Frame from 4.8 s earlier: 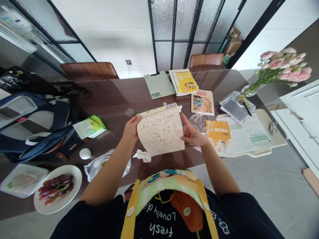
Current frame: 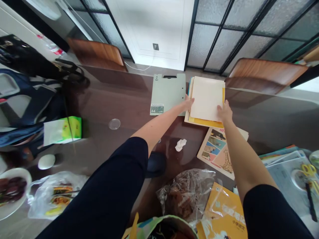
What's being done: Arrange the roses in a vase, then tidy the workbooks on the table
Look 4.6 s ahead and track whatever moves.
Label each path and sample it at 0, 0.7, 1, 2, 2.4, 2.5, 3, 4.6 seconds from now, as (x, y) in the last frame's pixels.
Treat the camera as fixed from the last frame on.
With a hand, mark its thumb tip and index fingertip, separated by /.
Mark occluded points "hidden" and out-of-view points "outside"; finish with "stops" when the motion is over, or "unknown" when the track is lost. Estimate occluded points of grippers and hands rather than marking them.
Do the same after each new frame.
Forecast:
small blue and white glue bottle: hidden (164, 140) (252, 172) (274, 128) stops
clear round plastic lid: (115, 124) (152, 133) (181, 140) (291, 162) stops
stack of clear document pouches: (292, 183) (292, 183) (292, 183) (283, 182) (274, 170) (271, 167) (265, 156) (273, 132)
giraffe cover workbook: (219, 150) (219, 150) (219, 150) (219, 150) (219, 150) (219, 150) (219, 150) (229, 148)
left hand: (194, 98)/(189, 92) (121, 129)/(119, 120) (194, 151)/(195, 130) (265, 158)/(258, 149) (257, 160)/(251, 154) (257, 160)/(251, 154) unknown
right hand: (219, 106)/(226, 100) (159, 146)/(161, 144) (256, 180)/(257, 176) (294, 210)/(301, 212) (278, 193)/(287, 187) (278, 192)/(287, 186) (276, 175)/(283, 172) (248, 166)/(244, 163)

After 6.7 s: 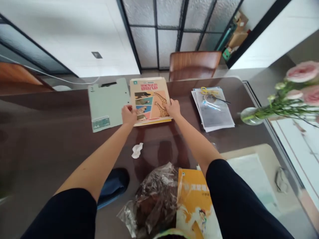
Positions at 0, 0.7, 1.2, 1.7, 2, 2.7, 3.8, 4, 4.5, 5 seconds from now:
clear round plastic lid: hidden (199, 150) (188, 177) hidden hidden hidden hidden hidden hidden hidden
small crumpled white tissue: (137, 150) (137, 150) (137, 150) (158, 195) outside outside outside outside outside outside
open workbook with orange cover: (219, 199) (219, 199) (219, 199) (219, 199) (219, 199) (219, 199) (219, 199) (219, 199) (210, 188) (221, 191)
beige lap tray: (259, 186) (259, 186) (259, 186) (259, 186) (259, 186) (259, 186) (259, 186) (259, 186) (259, 186) (254, 190)
clear plastic bag of brown food: (151, 202) (157, 202) (157, 199) stops
left hand: (135, 110)/(132, 107) (173, 184)/(173, 172) (147, 170)/(147, 159) (146, 220)/(144, 212) outside unknown
right hand: (166, 105)/(169, 102) (200, 159)/(201, 153) (193, 201)/(194, 192) (153, 234)/(152, 209) outside outside outside outside outside outside/(294, 232)

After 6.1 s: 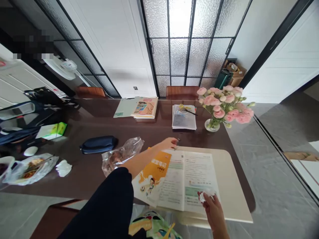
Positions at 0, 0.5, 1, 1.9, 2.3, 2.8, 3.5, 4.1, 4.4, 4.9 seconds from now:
small crumpled white tissue: (202, 197) (164, 161) (150, 137) stops
eyeglasses: (177, 141) (151, 125) (147, 127) stops
stack of colorful workbooks: (145, 112) (145, 112) (145, 112) (145, 112) (145, 112) (144, 109) (142, 107) (140, 106) stops
left hand: (175, 148)/(178, 143) (148, 129)/(150, 126) (130, 120)/(132, 118) (132, 112)/(134, 110) (133, 113)/(135, 110) (134, 115)/(136, 113) (134, 110)/(137, 107) (130, 106)/(134, 104) (133, 109)/(136, 106) (133, 112)/(135, 110)
right hand: (203, 193)/(205, 190) (163, 159)/(169, 158) (151, 139)/(155, 136) (141, 111)/(142, 106) (139, 113)/(138, 110) (143, 112)/(140, 110) (142, 110)/(140, 107) (143, 111)/(140, 107) (143, 115)/(139, 113) (143, 115)/(139, 114)

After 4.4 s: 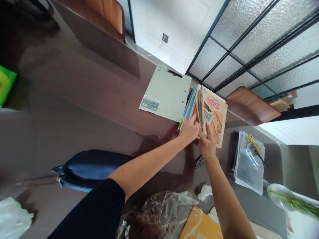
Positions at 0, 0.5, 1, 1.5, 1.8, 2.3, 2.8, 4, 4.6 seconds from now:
tan dictation notebooks: hidden (187, 106) (186, 107) (189, 110) (188, 111) (187, 113) (202, 185) (81, 213) (80, 218)
left hand: (196, 123)/(200, 115) (188, 125)/(189, 116) (186, 127)/(191, 121) (186, 127)/(192, 123) unknown
right hand: (202, 136)/(197, 128) (201, 136)/(195, 130) (193, 136)/(193, 129) (195, 135)/(194, 129) (196, 134)/(199, 126) (197, 137)/(197, 124) (236, 231)/(212, 192) outside/(114, 216) outside/(114, 222)

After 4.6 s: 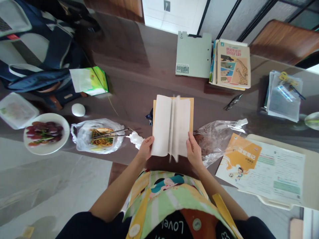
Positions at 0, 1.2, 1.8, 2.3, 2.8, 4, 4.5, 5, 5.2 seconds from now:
tan dictation notebooks: (173, 127) (172, 125) (173, 124) (170, 125) (167, 125) (172, 126) stops
left hand: (155, 138)/(155, 140) (170, 141)/(170, 138) (175, 143)/(173, 140) (144, 139)/(144, 140) (141, 141)/(143, 141) (155, 141)/(155, 144) (149, 140)/(149, 143) (159, 143)/(160, 143) (163, 145)/(163, 142)
right hand: (187, 141)/(187, 132) (186, 141)/(188, 132) (178, 142)/(179, 138) (184, 140)/(188, 131) (184, 141)/(186, 131) (185, 136)/(182, 133) (180, 139)/(185, 128) (162, 147)/(166, 134) (163, 147)/(168, 136)

